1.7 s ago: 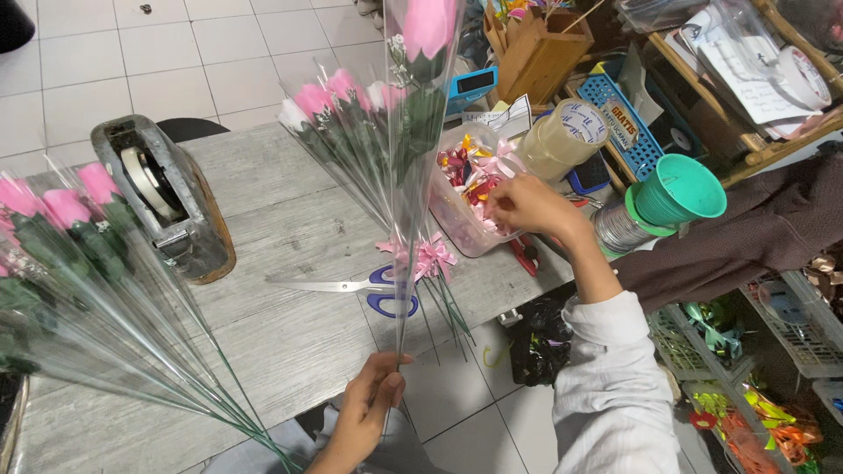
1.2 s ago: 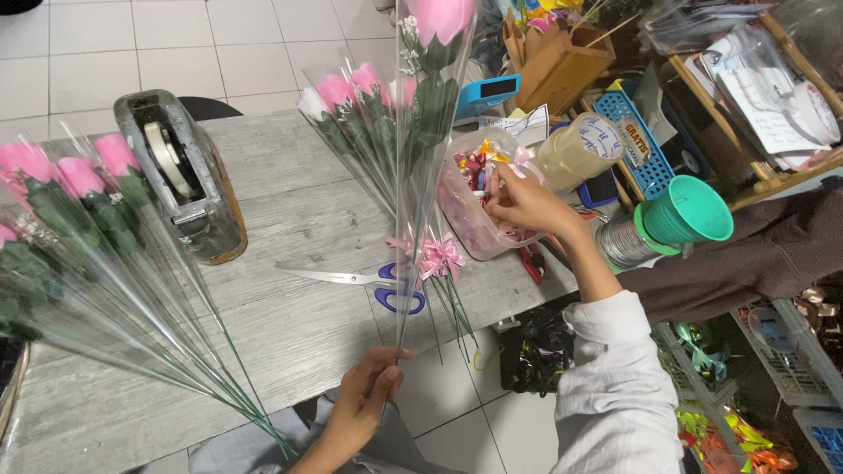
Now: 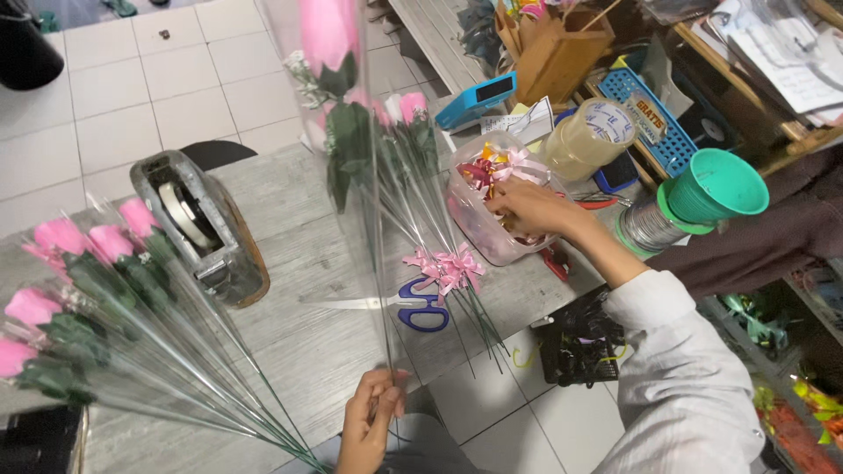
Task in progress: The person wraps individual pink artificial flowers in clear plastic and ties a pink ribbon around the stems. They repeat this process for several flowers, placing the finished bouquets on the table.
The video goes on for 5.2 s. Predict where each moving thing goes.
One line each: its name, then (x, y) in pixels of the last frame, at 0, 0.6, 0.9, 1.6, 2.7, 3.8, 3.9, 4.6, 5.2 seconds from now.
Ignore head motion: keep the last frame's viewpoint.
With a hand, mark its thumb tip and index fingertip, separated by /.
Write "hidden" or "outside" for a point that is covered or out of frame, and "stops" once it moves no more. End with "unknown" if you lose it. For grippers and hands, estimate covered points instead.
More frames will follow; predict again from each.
pink rose in clear plastic sleeve: (358, 191) (325, 191) (334, 189) (336, 187) (367, 196) (397, 198) stops
left hand: (393, 389)/(404, 382) (394, 383)/(404, 371) (394, 383)/(403, 370) (398, 388)/(407, 376) (413, 397)/(426, 386) (418, 402)/(429, 392) (418, 402)/(429, 392) (413, 403)/(424, 397) (406, 401)/(415, 397)
right hand: (514, 222)/(512, 220) (524, 229)/(491, 222) (497, 237)/(479, 216) (515, 206)/(520, 208) (521, 233)/(508, 236) (540, 195)/(534, 200) (543, 194)/(537, 198) (519, 178)/(511, 160) (537, 238)/(509, 249)

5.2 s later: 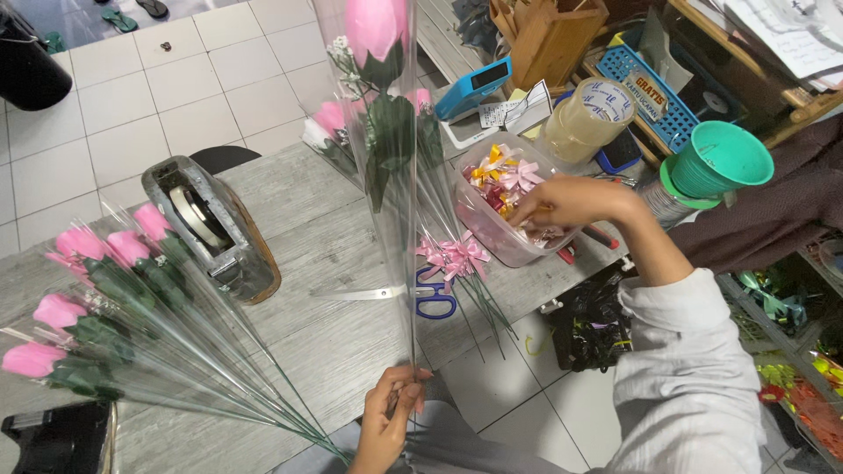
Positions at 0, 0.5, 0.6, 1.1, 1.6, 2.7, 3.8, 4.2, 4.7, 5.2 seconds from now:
pink rose in clear plastic sleeve: (393, 184) (393, 188) (392, 188) (398, 185) (407, 186) (395, 182) (416, 186) stops
left hand: (414, 385)/(423, 381) (414, 384)/(424, 387) (414, 385)/(421, 390) (416, 384)/(428, 386) (419, 387)/(427, 390) (413, 387)/(428, 380) (423, 387)/(435, 383) (425, 386)/(436, 384) (427, 387)/(438, 384) (430, 392)/(439, 388)
right hand: (537, 220)/(510, 234) (515, 212)/(472, 195) (508, 217)/(479, 209) (559, 212)/(542, 198) (549, 249)/(565, 238) (501, 205)/(472, 189) (546, 228)/(552, 222) (550, 234)/(530, 221) (541, 167)/(522, 166) (529, 166)/(530, 164)

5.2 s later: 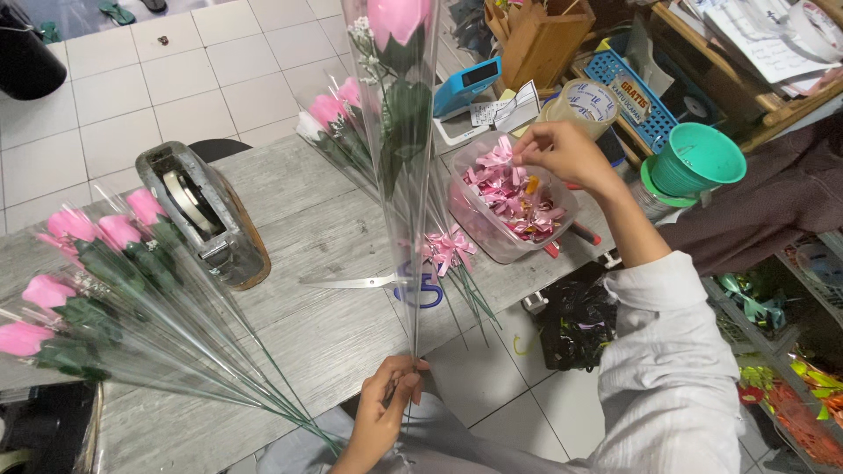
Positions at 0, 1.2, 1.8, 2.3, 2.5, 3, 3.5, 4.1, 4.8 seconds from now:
pink rose in clear plastic sleeve: (407, 174) (348, 176) (390, 168) (415, 177) (413, 188) (355, 174) (247, 207) (151, 239) (173, 210)
pink ribbon bow: hidden hidden hidden (513, 149) (514, 157) (499, 209) (363, 379) outside (321, 438)
left hand: (414, 374)/(423, 371) (364, 426)/(381, 420) (375, 408)/(391, 406) (385, 420)/(403, 419) (375, 430)/(393, 428) (351, 419)/(367, 418) (333, 401)/(335, 393) (299, 421)/(312, 414) (295, 398)/(303, 394)
right hand: (514, 161)/(515, 158) (542, 212)/(534, 213) (494, 178)/(485, 174) (525, 159)/(518, 147) (519, 166)/(520, 164) (497, 228)/(505, 214) (361, 397)/(360, 392) outside (304, 454)/(308, 451)

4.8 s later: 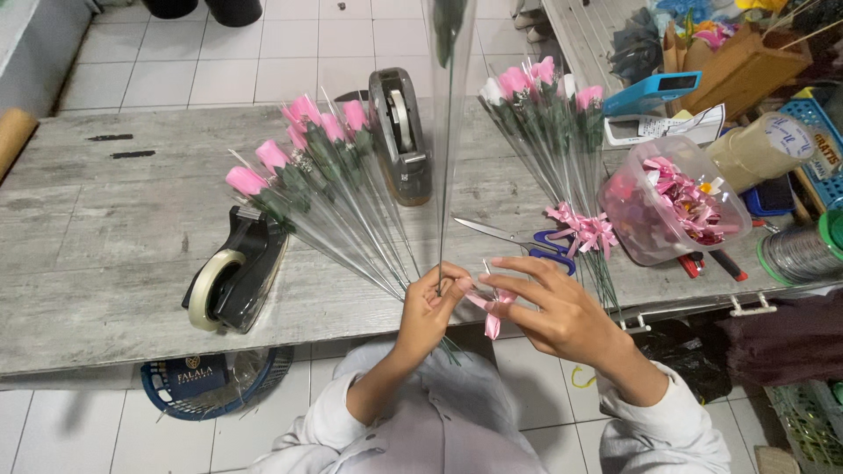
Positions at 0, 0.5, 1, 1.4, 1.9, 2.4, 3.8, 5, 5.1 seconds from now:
pink rose in clear plastic sleeve: (447, 95) (494, 106) (535, 132) (558, 145) (572, 139) (595, 159) (604, 187) (600, 192) (585, 166)
pink ribbon bow: (494, 309) (508, 297) (449, 289) (449, 291) (448, 285) (447, 282) (459, 308) (444, 305) (443, 305)
left hand: (470, 278)/(474, 279) (433, 267)/(452, 278) (452, 291)/(458, 288) (454, 300)/(460, 297) (452, 286)/(460, 293) (447, 288)/(451, 291) (455, 300)/(455, 308) (443, 298)/(443, 304) (444, 293)/(447, 303)
right hand: (496, 307)/(493, 309) (517, 292)/(506, 292) (464, 287)/(466, 279) (461, 289)/(464, 288) (459, 285)/(459, 285) (460, 286)/(458, 284) (468, 300)/(439, 290) (449, 306)/(445, 302) (447, 304)/(445, 298)

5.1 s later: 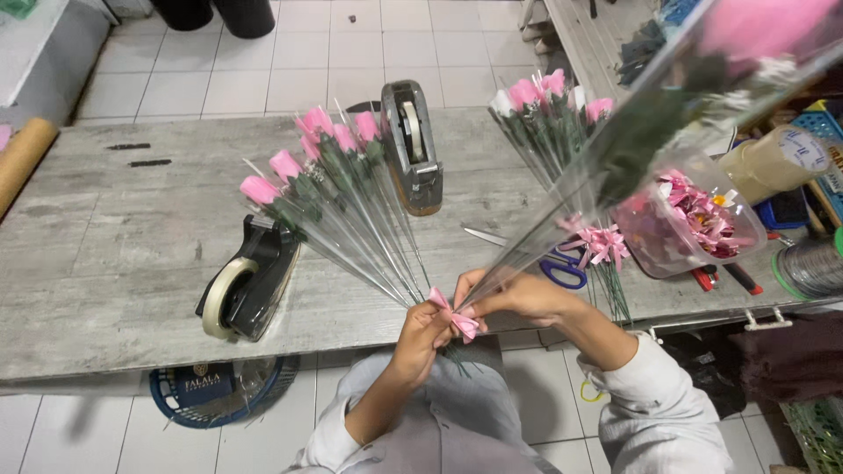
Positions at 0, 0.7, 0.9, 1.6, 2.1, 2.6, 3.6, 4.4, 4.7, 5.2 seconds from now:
pink rose in clear plastic sleeve: (599, 178) (544, 161) (540, 154) (542, 163) (503, 143) (530, 155) (570, 174) (620, 197) (599, 170) (635, 130)
pink ribbon bow: (454, 316) (452, 305) (453, 305) (462, 310) (460, 306) (458, 309) (466, 316) (477, 320) (486, 313) (612, 243)
left hand: (455, 304)/(458, 315) (448, 299)/(445, 313) (450, 297)/(454, 309) (455, 304)/(465, 315) (453, 297)/(450, 322) (452, 301)/(459, 317) (460, 314)/(467, 314) (470, 321)/(475, 340) (479, 320)/(491, 331) (442, 305)/(422, 301)
right hand: (460, 315)/(457, 310) (459, 301)/(457, 301) (463, 309)/(471, 308) (468, 307)/(465, 308) (469, 308)/(468, 298) (461, 303)/(465, 304) (464, 331)/(457, 321) (480, 316)/(477, 321) (488, 308)/(490, 314) (613, 241)/(615, 236)

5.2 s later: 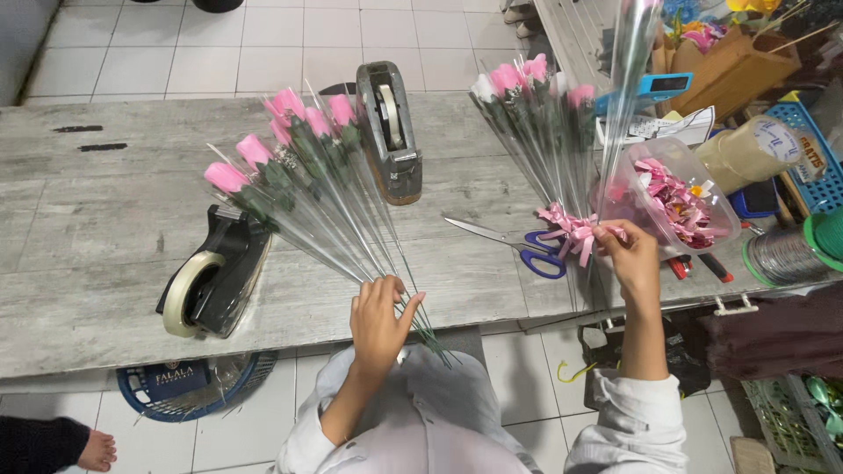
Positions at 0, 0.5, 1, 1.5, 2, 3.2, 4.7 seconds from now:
pink rose in clear plastic sleeve: (616, 118) (573, 170) (574, 162) stops
pink rose in clear plastic sleeve: (339, 192) (339, 192) (307, 152) (549, 135) (584, 130) (612, 149) (417, 126)
pink ribbon bow: hidden hidden hidden hidden hidden (727, 172) (454, 308)
left hand: (423, 298)/(402, 294) (396, 288)/(369, 276) (433, 296)/(435, 308) (504, 299)/(518, 303) (511, 298)/(524, 298) (515, 316)/(526, 319) (446, 307)/(449, 301)
right hand: (593, 231)/(595, 226) (590, 235)/(603, 231) (699, 221)/(701, 220) (697, 151)/(680, 147) (667, 163)/(664, 158) (731, 176)/(732, 170) (461, 302)/(452, 296)

